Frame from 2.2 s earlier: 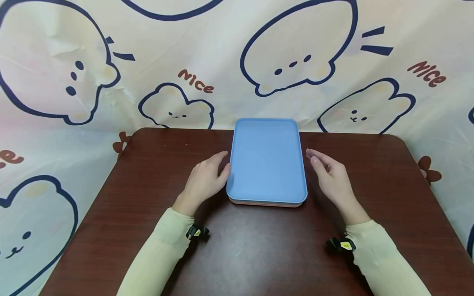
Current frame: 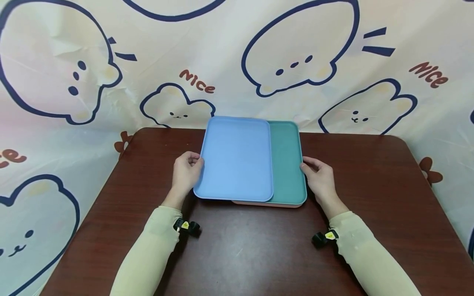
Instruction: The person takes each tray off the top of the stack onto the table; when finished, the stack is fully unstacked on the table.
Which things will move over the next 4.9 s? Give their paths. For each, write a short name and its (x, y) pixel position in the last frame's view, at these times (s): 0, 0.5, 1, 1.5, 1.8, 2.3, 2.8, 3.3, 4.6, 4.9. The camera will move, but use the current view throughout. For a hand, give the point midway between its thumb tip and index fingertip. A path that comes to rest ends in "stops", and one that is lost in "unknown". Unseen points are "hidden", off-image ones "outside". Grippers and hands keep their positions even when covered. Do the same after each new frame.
blue tray: (236, 157) (214, 156) (190, 157) (177, 160) (172, 160) stops
teal tray: (284, 162) (284, 162) (284, 162) (284, 162) (284, 162) (284, 162) (284, 162) (284, 162) (284, 162) (266, 161)
left hand: (197, 158) (175, 159) (151, 160) (139, 162) (135, 162) (134, 164) (132, 163) (137, 158) (213, 162) (225, 165)

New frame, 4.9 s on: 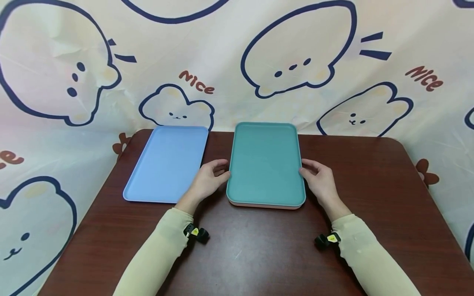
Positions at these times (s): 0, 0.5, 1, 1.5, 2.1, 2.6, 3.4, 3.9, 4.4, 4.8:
teal tray: (266, 163) (264, 163) (248, 163) (235, 162) (233, 162) (244, 161) (274, 162) (302, 165) (307, 168) (302, 167)
orange tray: hidden hidden hidden hidden hidden (205, 162) (221, 163) (233, 163) stops
left hand: (224, 166) (225, 165) (208, 164) (194, 163) stops
right hand: (296, 164) (293, 164) (275, 163) (262, 163) (260, 163) (273, 159) (305, 160) (333, 165) (338, 167) (332, 167)

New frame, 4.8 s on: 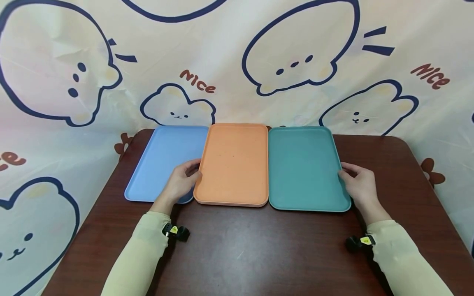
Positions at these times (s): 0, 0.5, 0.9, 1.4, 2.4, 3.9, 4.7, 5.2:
orange tray: (235, 163) (235, 163) (235, 163) (235, 163) (235, 163) (257, 160) (311, 166) (354, 168)
right hand: (335, 166) (334, 170) (335, 165) (309, 160) (263, 162) (286, 157) (344, 165) (388, 167)

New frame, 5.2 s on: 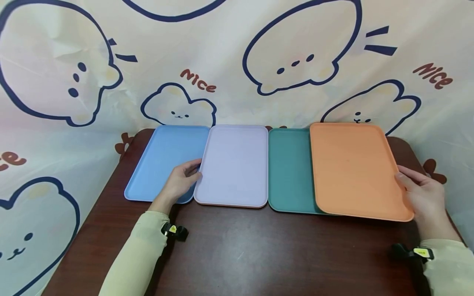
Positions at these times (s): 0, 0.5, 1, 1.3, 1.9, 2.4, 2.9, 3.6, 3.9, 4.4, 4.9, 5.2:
orange tray: (355, 169) (382, 170) (387, 171) (380, 173) (375, 173) stops
right hand: (389, 167) (423, 167) (426, 167) (419, 174) (412, 175) (415, 170) (377, 156) (317, 153) (293, 156) (269, 160) (258, 164) (257, 166)

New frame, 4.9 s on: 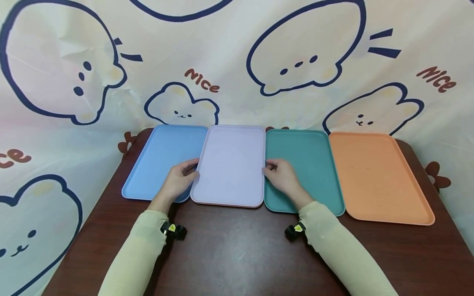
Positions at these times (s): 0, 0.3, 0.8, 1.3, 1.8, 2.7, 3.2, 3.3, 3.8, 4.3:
lavender tray: (232, 164) (232, 164) (235, 163) (247, 161) (260, 168) (274, 215) (275, 243) (276, 248) (268, 253) (265, 255)
right hand: (260, 165) (259, 167) (263, 162) (277, 156) (288, 156) (295, 181) (285, 202) (283, 206) (274, 212) (270, 212)

